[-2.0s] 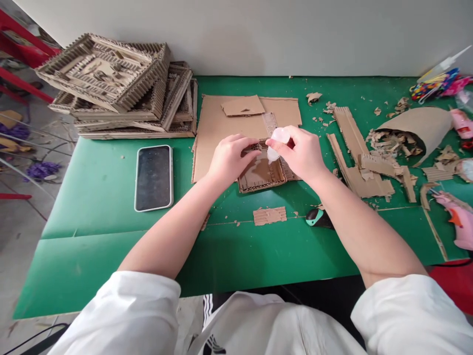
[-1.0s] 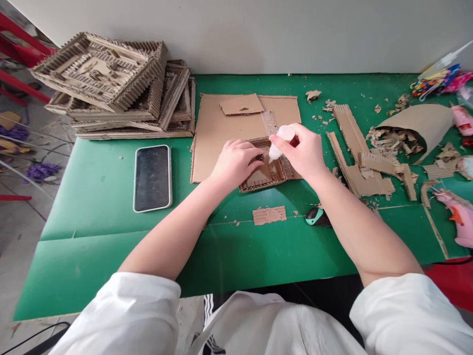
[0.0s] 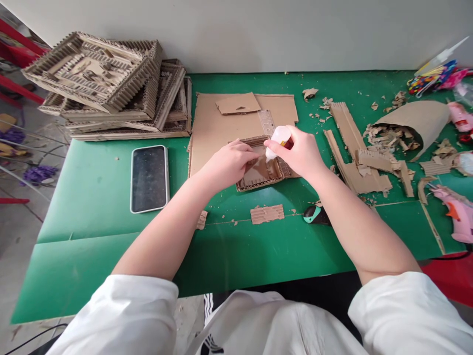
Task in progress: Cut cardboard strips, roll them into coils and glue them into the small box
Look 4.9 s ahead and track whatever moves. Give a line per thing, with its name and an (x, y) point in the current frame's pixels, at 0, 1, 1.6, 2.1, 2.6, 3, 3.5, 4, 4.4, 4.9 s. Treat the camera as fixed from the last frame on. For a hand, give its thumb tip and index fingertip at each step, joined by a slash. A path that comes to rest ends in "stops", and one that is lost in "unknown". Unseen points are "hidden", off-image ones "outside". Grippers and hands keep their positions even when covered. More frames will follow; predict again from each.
glue bottle with yellow label: (278, 141) (288, 140) (285, 140) (315, 116) (324, 144) stops
left hand: (246, 160)/(261, 160) (254, 169)/(263, 172) (253, 173)/(267, 174) (253, 173)/(268, 173) (254, 171)/(257, 177) (252, 175)/(252, 181) (253, 176)/(259, 174) (253, 176)/(258, 175) (254, 176)/(255, 178) (256, 174)/(255, 179)
right hand: (261, 144)/(277, 144) (282, 128)/(290, 141) (275, 133)/(288, 143) (310, 121)/(314, 116) (311, 151)/(324, 135) (309, 165)/(308, 164) (267, 160)/(267, 163) (265, 159)/(266, 164) (265, 160)/(267, 163) (271, 155)/(269, 160)

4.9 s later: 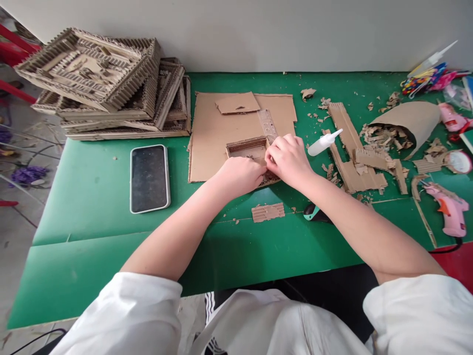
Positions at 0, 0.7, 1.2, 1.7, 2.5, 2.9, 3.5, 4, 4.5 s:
left hand: (257, 173)/(255, 178) (267, 168)/(260, 172) (259, 173)/(262, 176) (263, 173)/(266, 174) (259, 169)/(263, 171) (262, 170)/(264, 173) stops
right hand: (271, 154)/(269, 159) (282, 170)/(279, 174) stops

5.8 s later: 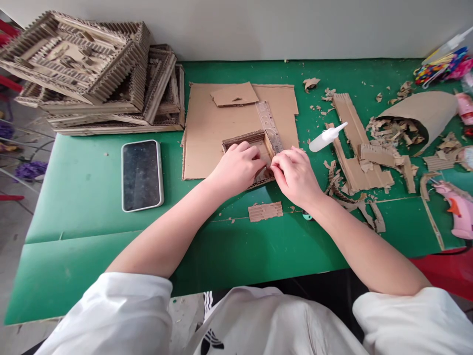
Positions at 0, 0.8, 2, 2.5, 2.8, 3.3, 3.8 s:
glue bottle with yellow label: (325, 139) (325, 139) (325, 139) (325, 139) (325, 139) (312, 125) (344, 118)
small rolled cardboard coil: hidden (265, 159) (265, 159) (261, 153) (258, 149) (260, 129) (264, 132)
left hand: (258, 166)/(260, 169) (260, 161)/(266, 156) (250, 145)/(245, 145) (265, 164)/(267, 155) (262, 154)/(264, 149) (256, 129)/(259, 121) (258, 126)/(267, 122)
right hand: (275, 165)/(272, 170) (305, 167)/(318, 174) (313, 165)/(319, 169) (320, 164)/(318, 167) (330, 148)/(332, 149) (306, 138)/(307, 120) (325, 134)/(327, 105)

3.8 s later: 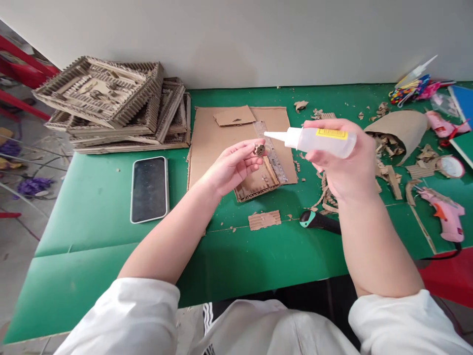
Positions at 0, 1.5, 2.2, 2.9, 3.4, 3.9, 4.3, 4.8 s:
glue bottle with yellow label: (319, 141) (326, 138) (357, 117) (330, 144) (372, 138) (425, 166) (425, 169) (432, 175)
small rolled cardboard coil: (260, 150) (269, 149) (264, 140) (275, 148) (285, 159) (304, 179) (308, 184) (309, 179)
left hand: (256, 144)/(263, 140) (264, 151)/(269, 139) (259, 145)/(262, 130) (267, 156)/(270, 139) (278, 164)/(280, 149) (295, 182)/(300, 168) (296, 185)/(303, 171) (293, 181)/(299, 167)
right hand: (307, 152)/(309, 129) (306, 141)/(308, 126) (319, 120)/(322, 103) (327, 142)/(302, 127) (435, 88)/(342, 130) unknown

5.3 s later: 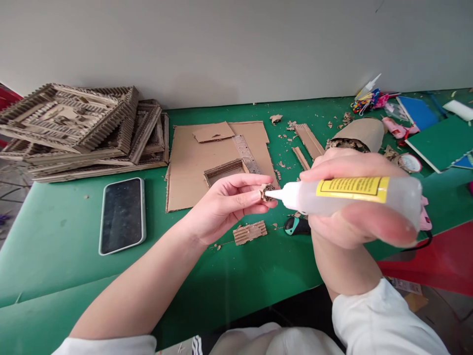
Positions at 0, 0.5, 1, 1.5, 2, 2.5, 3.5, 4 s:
glue bottle with yellow label: (351, 197) (395, 146) (331, 142) (325, 140) (354, 161) (338, 159) (344, 163) (343, 176)
right hand: (300, 187)/(286, 179) (390, 95)/(385, 113) (376, 83)/(314, 122) (349, 98)/(296, 115) (402, 136)/(315, 163) (360, 139)/(316, 161) (387, 157)/(322, 175) unknown

